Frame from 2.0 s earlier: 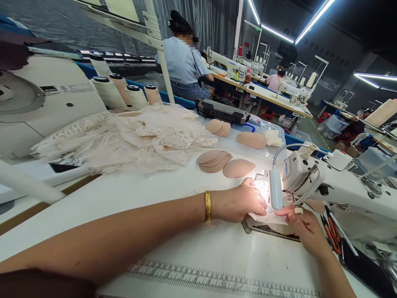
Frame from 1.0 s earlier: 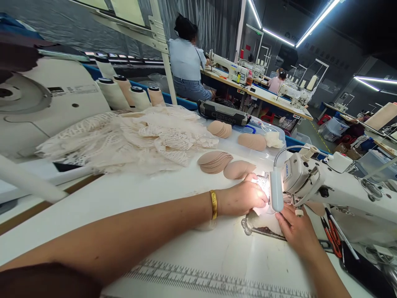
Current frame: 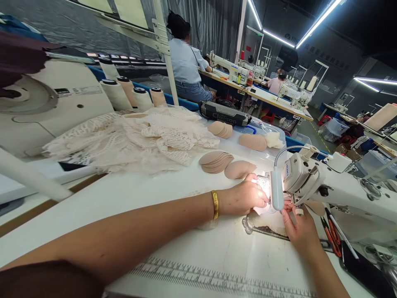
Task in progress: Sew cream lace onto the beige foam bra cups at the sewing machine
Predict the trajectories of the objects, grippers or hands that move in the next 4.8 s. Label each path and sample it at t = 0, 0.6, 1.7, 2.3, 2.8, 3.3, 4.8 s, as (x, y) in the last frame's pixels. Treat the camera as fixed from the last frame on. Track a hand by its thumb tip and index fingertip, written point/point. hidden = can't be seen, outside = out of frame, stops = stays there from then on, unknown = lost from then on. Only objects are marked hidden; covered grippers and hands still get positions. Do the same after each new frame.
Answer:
lace-covered beige bra cup: (264, 208) (266, 208) (264, 182) stops
lace-covered beige bra cup: hidden hidden hidden (204, 210) (222, 240) (231, 242) (219, 248)
left hand: (256, 203)/(258, 210) (255, 207)/(258, 210) (265, 204)/(261, 206) (202, 195)/(197, 198) (213, 222)/(225, 222) unknown
right hand: (285, 211)/(282, 210) (285, 214)/(281, 211) (277, 214)/(272, 209) (263, 233)/(257, 232) (230, 237)/(237, 210) (252, 224)/(250, 230) (244, 231)/(245, 232)

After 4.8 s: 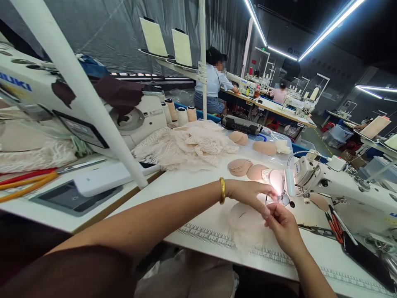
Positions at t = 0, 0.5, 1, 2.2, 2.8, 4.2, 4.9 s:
lace-covered beige bra cup: (248, 222) (262, 195) (270, 209) (272, 210) (274, 207) (255, 226) (267, 222)
left hand: (266, 215)/(273, 203) (254, 200)/(250, 206) (267, 207)/(262, 211) (270, 208)/(269, 212) (274, 202)/(272, 203) (256, 200)/(257, 200) (264, 205)/(263, 203)
right hand: (265, 211)/(264, 215) (277, 209)/(268, 210) (285, 212)/(273, 209) (285, 214)/(277, 211) (286, 208)/(279, 209) (266, 228)/(275, 208) (271, 222)/(283, 206)

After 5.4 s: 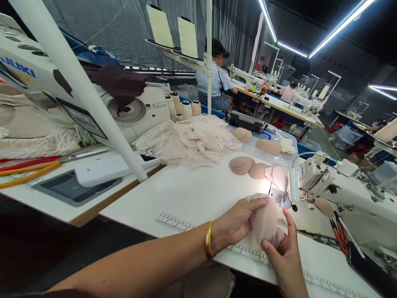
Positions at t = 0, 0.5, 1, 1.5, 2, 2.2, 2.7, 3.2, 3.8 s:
lace-covered beige bra cup: (265, 222) (272, 229) (273, 225) (274, 225) (277, 217) (275, 215) (278, 216) (282, 212) (277, 209)
left hand: (273, 203)/(272, 206) (258, 215)/(262, 226) (261, 213)/(267, 224) (261, 213)/(269, 224) (261, 202)/(266, 210) (265, 203)/(266, 210) (269, 199)/(268, 207) (278, 204)/(279, 210) (272, 216)/(276, 210)
right hand: (268, 239)/(285, 211) (288, 210)/(281, 215) (293, 214)/(282, 211) (294, 214)/(283, 211) (294, 213)/(284, 211) (288, 219)/(278, 217) (291, 217)/(282, 217) (298, 209)/(291, 205) (284, 218)/(279, 205)

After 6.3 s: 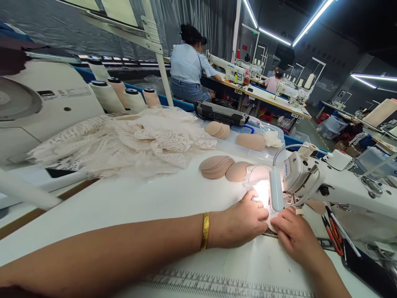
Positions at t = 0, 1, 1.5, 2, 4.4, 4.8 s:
lace-covered beige bra cup: (258, 175) (260, 178) (266, 213) (265, 211) hidden hidden
lace-covered beige bra cup: (263, 195) (262, 190) (256, 183) (255, 182) hidden hidden
cream lace piece: hidden hidden hidden hidden (166, 266) (173, 286)
beige foam bra cup: hidden hidden (227, 183) (222, 190) stops
black thread snips: (325, 244) (325, 244) (325, 244) (325, 244) hidden (306, 236)
right hand: (281, 225)/(272, 229) (279, 217)/(270, 215) (278, 217)/(272, 216) (279, 217)/(271, 215) (303, 235)/(295, 225) (312, 243)/(303, 240)

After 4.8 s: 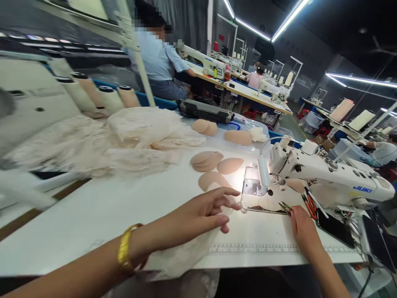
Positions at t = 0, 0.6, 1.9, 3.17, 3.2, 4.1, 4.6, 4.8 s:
cream lace piece: (186, 247) (195, 234) (210, 244) (216, 226) (216, 226) (228, 191) (221, 187) (221, 186)
beige foam bra cup: (214, 181) (214, 181) (214, 181) (217, 201) (217, 208) (235, 196) (246, 202) (247, 201)
black thread snips: (287, 209) (257, 212) (298, 211) stops
left hand: (231, 216)/(241, 199) (211, 214)/(230, 191) (211, 228)/(213, 216) (219, 189)/(209, 197) (220, 193)/(208, 202) (229, 211)/(225, 210) (242, 199)/(237, 208) (243, 199)/(240, 206)
right hand: (292, 214)/(286, 214) (259, 219)/(260, 219) (220, 224)/(219, 212) (246, 196)/(243, 206) (248, 195)/(244, 206) (250, 206)/(240, 210) (263, 205)/(250, 204) (262, 205)/(251, 205)

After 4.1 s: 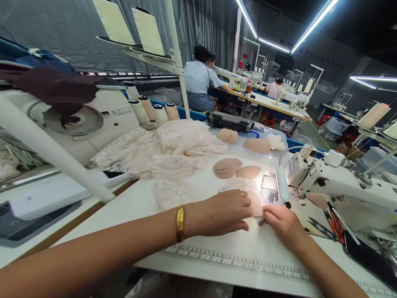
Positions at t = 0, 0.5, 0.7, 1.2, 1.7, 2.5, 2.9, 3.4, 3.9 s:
cream lace piece: (247, 199) (241, 193) (241, 192) (240, 193) (250, 184) (251, 181) (250, 180) (246, 192) (241, 230)
beige foam bra cup: (254, 204) (266, 208) (266, 207) (268, 207) (268, 205) (268, 206) (268, 206) (263, 216) (242, 251)
left hand: (248, 219)/(243, 219) (260, 208)/(255, 216) (261, 208)/(258, 215) (265, 212)/(258, 215) (270, 206)/(267, 206) (266, 195)/(268, 205) (266, 195)/(266, 201) (257, 210)/(270, 214) (250, 225)/(258, 223)
right hand: (268, 216)/(258, 219) (282, 216)/(268, 214) (281, 217)/(269, 215) (281, 217)/(272, 217) (281, 210)/(276, 212) (282, 211)/(274, 211) (281, 209)/(273, 207) (277, 236)/(267, 221) (256, 265)/(262, 241)

